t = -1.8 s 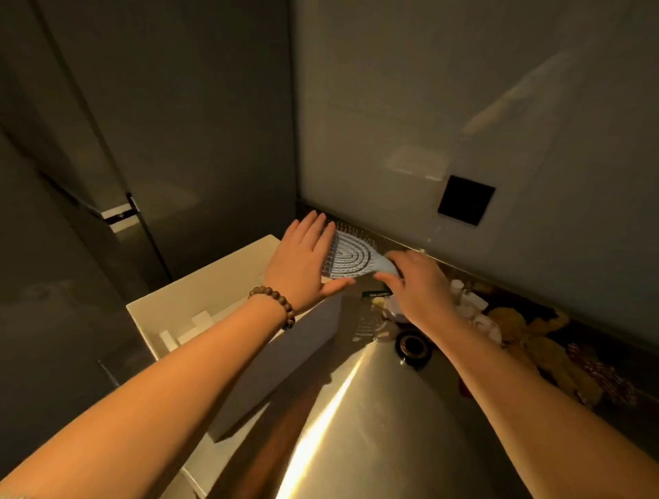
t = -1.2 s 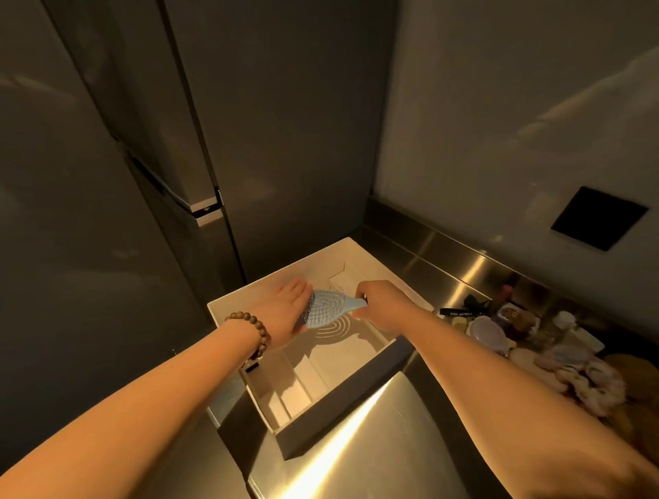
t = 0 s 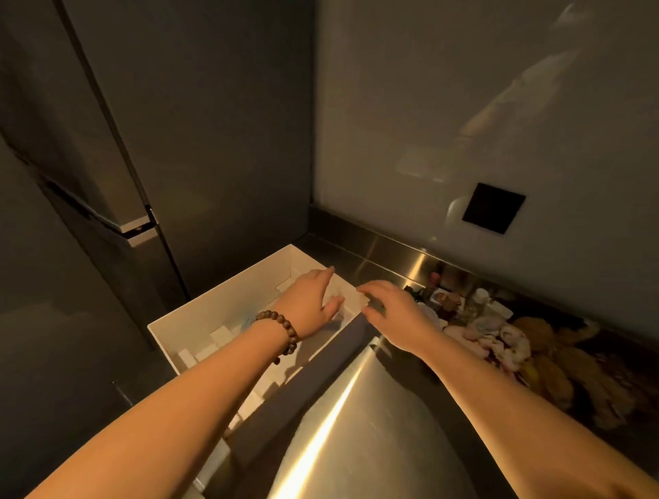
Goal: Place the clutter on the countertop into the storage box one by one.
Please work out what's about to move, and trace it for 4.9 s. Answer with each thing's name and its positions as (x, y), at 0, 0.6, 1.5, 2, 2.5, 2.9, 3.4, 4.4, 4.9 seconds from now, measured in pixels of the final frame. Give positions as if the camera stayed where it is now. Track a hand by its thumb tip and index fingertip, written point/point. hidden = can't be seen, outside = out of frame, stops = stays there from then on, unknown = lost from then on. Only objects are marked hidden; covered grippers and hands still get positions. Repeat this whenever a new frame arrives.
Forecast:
black and gold compact: hidden (440, 358) (437, 367) (417, 309) (288, 324) (288, 371) (294, 372) (317, 353) (318, 345)
round lilac case: (428, 314) (428, 314) (422, 323) (394, 254) (240, 287) (236, 293) (231, 306) (242, 318) (296, 364)
left hand: (344, 292)/(334, 261) (426, 349)/(420, 317) (430, 339)/(411, 307) (406, 271)/(386, 241) (255, 303)/(235, 273) (249, 308)/(231, 276) (244, 322)/(230, 286) (254, 334)/(246, 298) (292, 379)/(309, 342)
right hand: (362, 307)/(356, 285) (425, 369)/(431, 338) (422, 379)/(426, 348) (399, 322)/(409, 288) (282, 349)/(271, 316) (294, 386)/(280, 359) (299, 362)/(274, 370) (306, 346)/(297, 354) (317, 307)/(308, 279)

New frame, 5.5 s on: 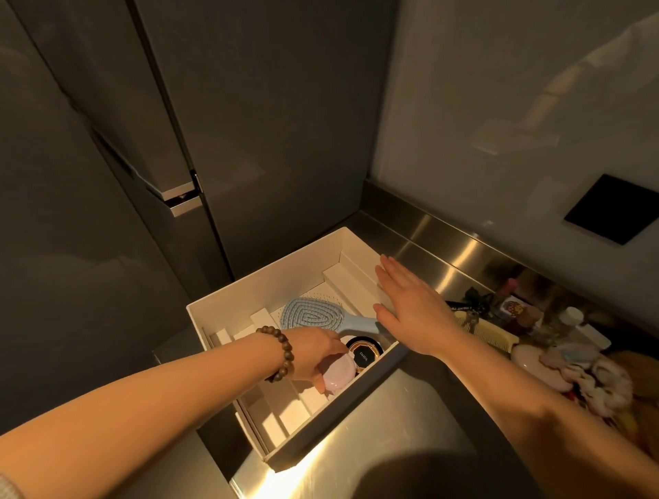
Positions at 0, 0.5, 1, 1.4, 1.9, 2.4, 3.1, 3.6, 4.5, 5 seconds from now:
small yellowish clear bottle: (454, 353) (454, 353) (454, 353) (454, 353) (454, 353) (466, 357) (331, 266) (333, 290) hidden hidden
pink fabric scrunchie: (591, 374) (591, 374) (591, 374) (591, 374) (591, 374) (561, 377) (450, 293) (439, 290) (345, 272) (309, 321)
left hand: (327, 381)/(349, 345) (341, 380)/(343, 351) (345, 353)/(351, 319) (418, 314)/(409, 278) (493, 384)/(490, 347) (493, 374)/(491, 344) (336, 282)/(347, 251) (333, 296)/(343, 281) (357, 254)/(357, 224) (291, 295)/(297, 284)
right hand: (371, 301)/(376, 260) (372, 300)/(375, 263) (373, 299)/(376, 263) (421, 298)/(435, 270) (564, 387)/(567, 354) (550, 376)/(552, 346) (460, 267)/(449, 247) (444, 269)/(434, 249) (352, 253)/(340, 229) (319, 314)/(318, 292)

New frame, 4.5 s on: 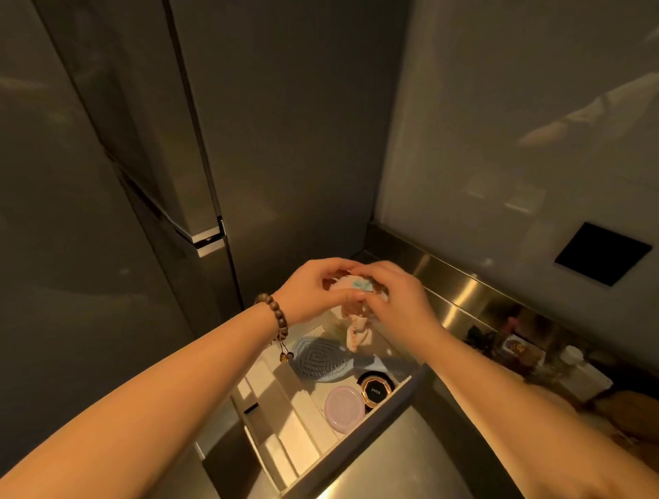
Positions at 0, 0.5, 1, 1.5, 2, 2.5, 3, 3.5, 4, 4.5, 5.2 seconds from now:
pink fabric scrunchie: (355, 309) (320, 356) (316, 376) (326, 375) stops
small red and white packet: (601, 465) (601, 465) (601, 465) (601, 465) (601, 465) (601, 465) (590, 471) outside (411, 324) (361, 323) (354, 320)
brown teddy bear: (630, 422) (630, 422) (630, 422) (630, 422) (630, 422) (630, 422) (631, 454) (594, 439) (494, 317) (457, 304) (440, 279)
left hand: (366, 292)/(365, 265) (303, 331)/(308, 320) (294, 392)/(312, 353) (343, 369)/(351, 331) (552, 423)/(551, 383) outside/(636, 454) outside/(608, 463) outside/(551, 486) (431, 349)/(421, 300) (368, 342)/(363, 316) (367, 317)/(352, 279)
right hand: (361, 291)/(350, 269) (328, 349)/(328, 327) (325, 414)/(304, 349) (337, 379)/(330, 353) (549, 449)/(535, 417) outside outside (646, 484)/(657, 459) (523, 345)/(529, 323) (470, 316)/(475, 300) (454, 289)/(457, 268)

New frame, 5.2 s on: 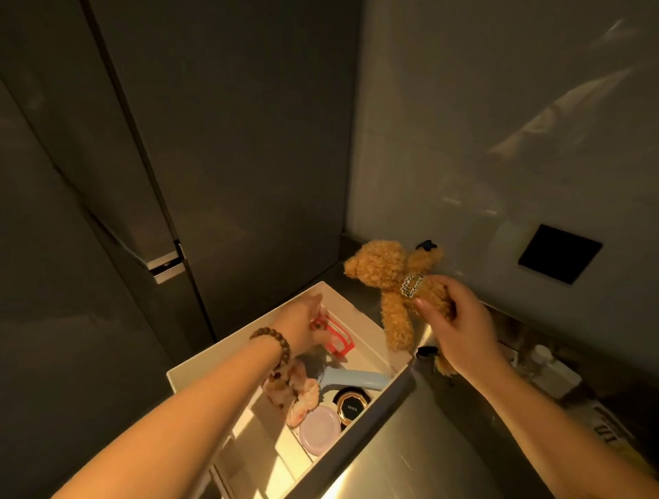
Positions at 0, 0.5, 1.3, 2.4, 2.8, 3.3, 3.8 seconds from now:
brown teddy bear: (410, 288) (309, 341) (314, 361) stops
yellow and white snack packet: (610, 434) (610, 434) (610, 434) (610, 434) (628, 449) outside (601, 414)
small plush doll in red gingham: outside outside outside outside outside outside (641, 440)
left hand: (338, 333)/(323, 294) (280, 335)/(283, 303) (296, 377)/(308, 338) outside/(611, 435) outside/(629, 424) outside/(657, 487) (608, 443)/(592, 365)
right hand: (417, 300)/(421, 278) (295, 350)/(309, 327) (316, 373)/(314, 359) outside outside outside (634, 451)/(625, 417)

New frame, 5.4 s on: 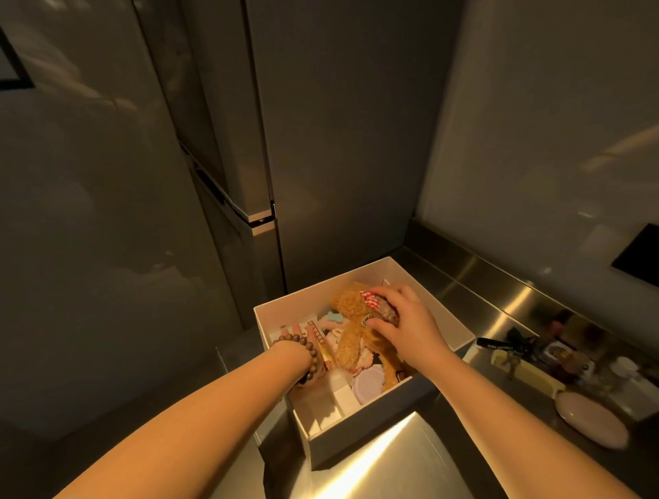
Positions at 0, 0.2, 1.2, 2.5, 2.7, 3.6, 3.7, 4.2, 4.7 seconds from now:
small plush doll in red gingham: (380, 306) (368, 307) (401, 303) (411, 327) stops
yellow comb with brown handle: (537, 379) (537, 379) (537, 379) (537, 379) (537, 379) (556, 398) (557, 404) (583, 379) (390, 313)
pink oval case: (591, 419) (591, 419) (591, 419) (591, 419) (591, 419) (582, 425) (586, 431) (634, 432) (506, 352)
left hand: (316, 365)/(307, 350) (350, 342)/(343, 283) (391, 298)/(393, 280) (499, 325)/(508, 304) (558, 384)/(569, 361) (542, 399)/(542, 383) (543, 413)/(539, 393) (573, 396)/(554, 366) (387, 324)/(375, 308)
right hand: (366, 314)/(367, 284) (363, 319)/(357, 283) (402, 317)/(407, 309) (508, 365)/(505, 337) (578, 412)/(574, 392) (568, 432)/(582, 401) (571, 442)/(590, 412) (602, 441)/(638, 406) (485, 366)/(510, 328)

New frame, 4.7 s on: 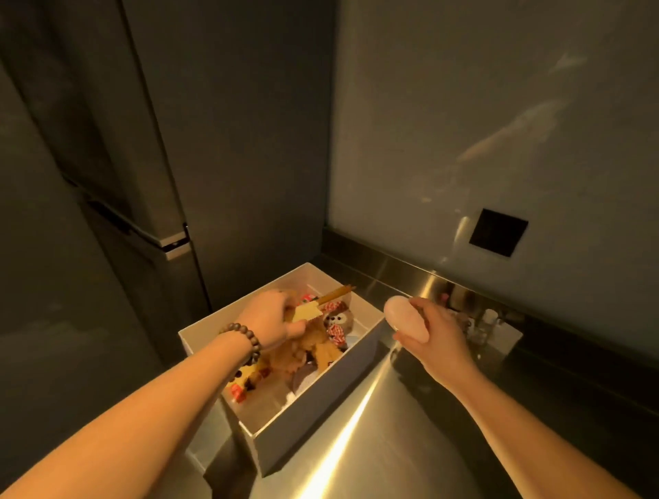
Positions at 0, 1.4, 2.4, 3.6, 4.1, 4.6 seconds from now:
yellow comb with brown handle: (312, 308) (286, 393) stops
pink oval case: (406, 319) (236, 344) hidden hidden (239, 345) hidden
white charger block: (505, 337) (505, 337) (505, 337) (503, 333) (505, 350) (375, 292)
pinkish brown cosmetic tube: (460, 321) (460, 321) (460, 321) (459, 322) (455, 298) (290, 258)
left hand: (311, 318)/(299, 307) (220, 324)/(222, 296) (251, 310)/(241, 285) (461, 328)/(461, 316) (465, 308)/(455, 297) (302, 269)/(291, 256)
right hand: (393, 334)/(406, 300) (242, 359)/(227, 327) (257, 338)/(253, 307) (500, 337)/(503, 327) (506, 351)/(514, 346) (375, 296)/(383, 284)

